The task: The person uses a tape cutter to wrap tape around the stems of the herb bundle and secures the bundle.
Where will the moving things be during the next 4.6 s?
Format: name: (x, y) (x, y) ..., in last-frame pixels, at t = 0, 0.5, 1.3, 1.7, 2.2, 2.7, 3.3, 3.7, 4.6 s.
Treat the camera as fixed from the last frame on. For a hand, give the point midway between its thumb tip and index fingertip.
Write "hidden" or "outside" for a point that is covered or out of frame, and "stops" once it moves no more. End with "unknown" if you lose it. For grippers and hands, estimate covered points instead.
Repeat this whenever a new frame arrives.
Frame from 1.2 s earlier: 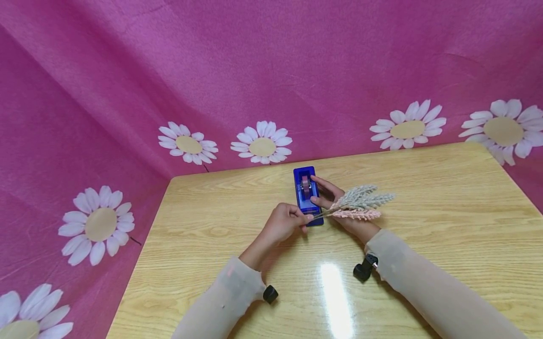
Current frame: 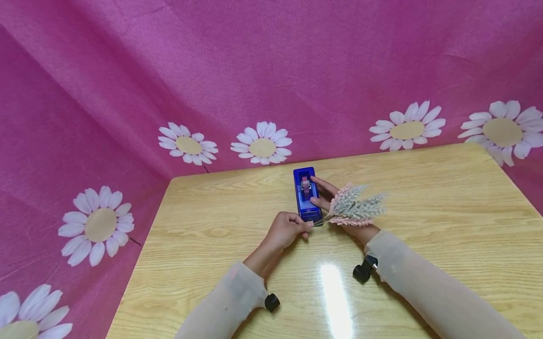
pink and green artificial herb bundle: (329, 217) (330, 215) (334, 206) (331, 205) (330, 204) (329, 205) (328, 204) (327, 203) (296, 191)
left hand: (312, 224) (313, 223) (316, 214) (315, 213) (312, 210) (313, 211) (313, 211) (311, 212) (295, 206)

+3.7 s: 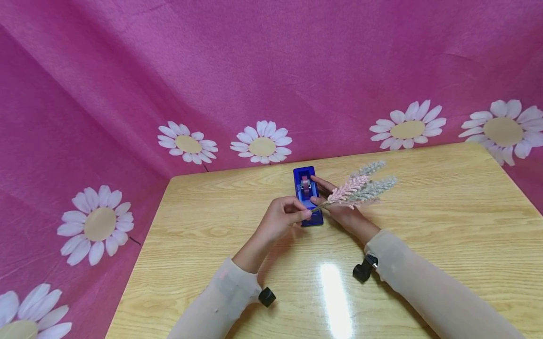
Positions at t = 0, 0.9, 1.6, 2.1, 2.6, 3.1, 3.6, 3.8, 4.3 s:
pink and green artificial herb bundle: (327, 202) (296, 190) (273, 189) (266, 195) (265, 203) (264, 204) stops
left hand: (311, 211) (295, 205) (277, 201) (271, 206) (270, 209) stops

